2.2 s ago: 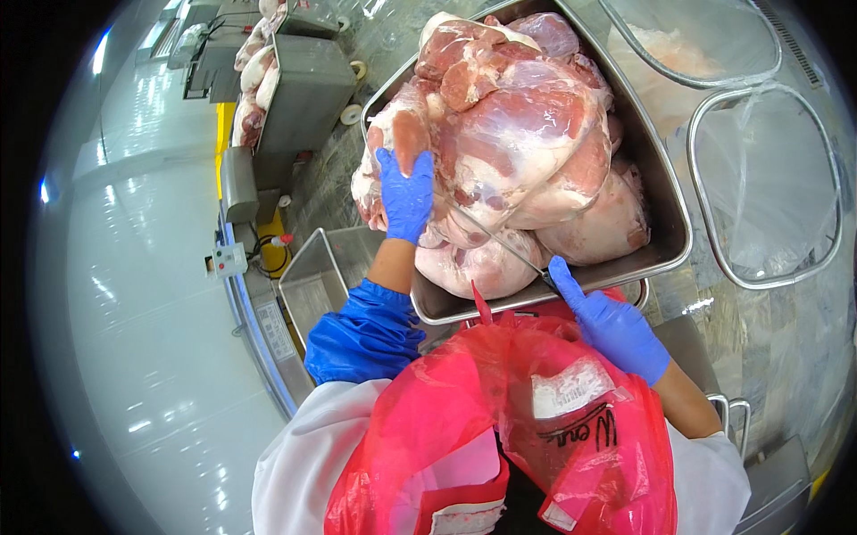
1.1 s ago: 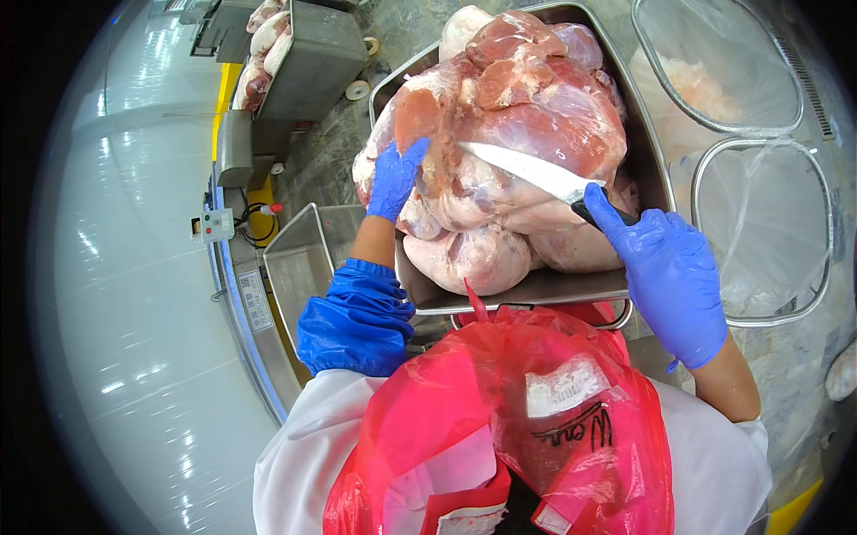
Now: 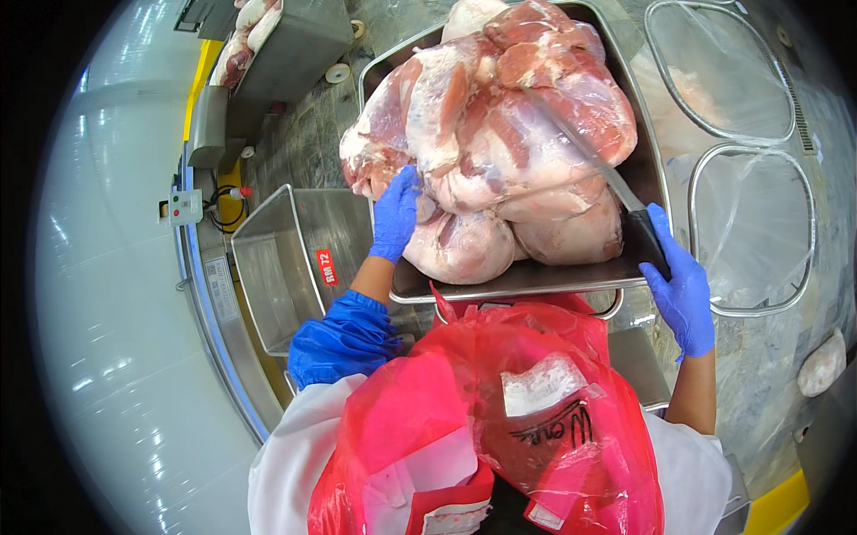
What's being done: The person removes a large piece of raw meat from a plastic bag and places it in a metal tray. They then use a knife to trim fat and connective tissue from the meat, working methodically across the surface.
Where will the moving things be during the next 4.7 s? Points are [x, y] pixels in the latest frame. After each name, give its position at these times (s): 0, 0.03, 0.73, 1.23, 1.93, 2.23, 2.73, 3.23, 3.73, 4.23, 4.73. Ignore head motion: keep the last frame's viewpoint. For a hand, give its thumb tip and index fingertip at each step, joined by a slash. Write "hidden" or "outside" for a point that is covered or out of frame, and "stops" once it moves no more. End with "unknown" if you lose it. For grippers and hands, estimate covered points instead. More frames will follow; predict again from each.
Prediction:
long knife with black handle: [605, 171] [607, 169] [382, 214] [495, 222] [622, 141] [609, 101] [534, 3] [599, 7] [574, 277] [530, 283] [496, 255]
large boneless piece of raw pork: [520, 114] [521, 116] [436, 127] [436, 127] [506, 100] [461, 112] [507, 104] [495, 109] [531, 119] stops
left hand: [407, 192]/[403, 167] [401, 197]/[400, 173] [374, 223]/[385, 215] [329, 136]/[343, 126] [455, 64]/[461, 66] [423, 140]/[416, 136] [503, 251]/[500, 205] [472, 81]/[482, 60] [495, 50]/[497, 27] [510, 80]/[524, 63] [515, 85]/[530, 67]
right hand: [650, 265]/[659, 210] [647, 266]/[658, 211] [426, 293]/[415, 250] [476, 310]/[495, 311] [558, 186]/[569, 186] [582, 160]/[584, 152] [568, 69]/[572, 49] [605, 54]/[623, 43] [547, 395]/[580, 356] [511, 387]/[528, 345] [450, 353]/[474, 321]

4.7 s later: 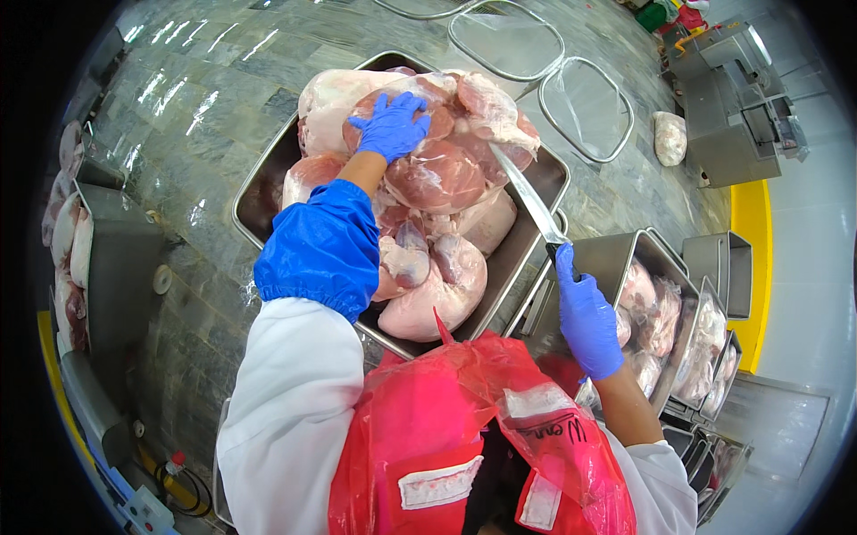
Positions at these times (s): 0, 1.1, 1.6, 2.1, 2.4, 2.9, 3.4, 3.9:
long knife with black handle: [538, 211] [552, 196] [519, 203] [551, 194] [549, 170] [553, 155] [568, 101] [542, 166]
large boneless piece of raw pork: [442, 142] [459, 138] stops
left hand: [428, 121]/[421, 107] [447, 105]/[440, 82] [453, 114]/[455, 91] [453, 112]/[450, 88] [450, 110]/[445, 85] [450, 112]/[446, 87] [456, 110]/[446, 86] [458, 108]/[451, 89]
right hand: [571, 298]/[571, 251] [598, 275]/[590, 230] [533, 286]/[543, 242] [599, 276]/[591, 221] [608, 246]/[587, 191] [619, 207]/[590, 165] [644, 99]/[601, 77] [600, 243]/[578, 192]

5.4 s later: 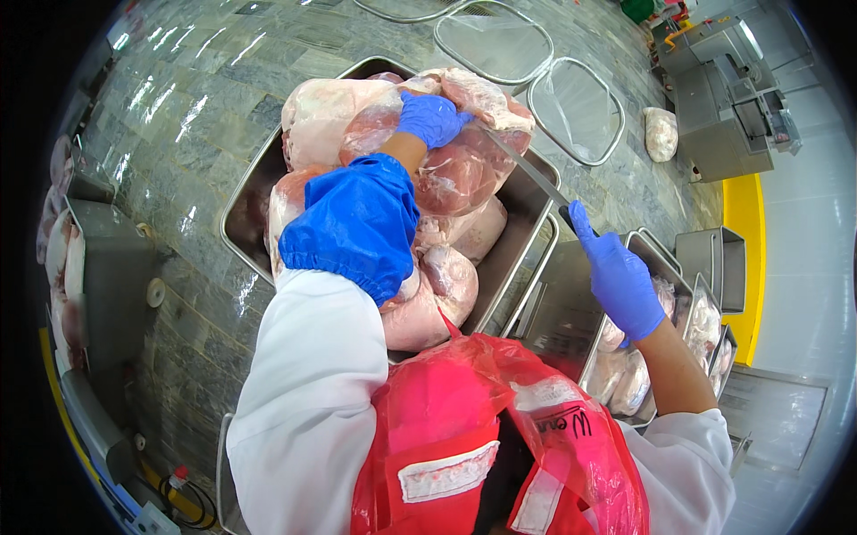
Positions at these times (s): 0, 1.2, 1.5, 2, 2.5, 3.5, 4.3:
long knife with black handle: [536, 175] [603, 185] [596, 169] [600, 162] [609, 162] [587, 142] [586, 139]
large boneless piece of raw pork: [449, 140] [467, 135] [467, 137] [470, 138] [447, 142] [429, 143] [425, 146]
left hand: [472, 114]/[448, 105] [488, 130]/[490, 128] [484, 130]/[482, 134] [471, 130]/[469, 123] [423, 142]/[407, 126] [386, 133]/[369, 116] [385, 150]/[366, 131]
right hand: [605, 261]/[584, 209] [634, 235]/[640, 202] [635, 215]/[634, 184] [652, 204]/[643, 173] [663, 191]/[649, 163] [658, 162]/[630, 139] [652, 156]/[626, 137]

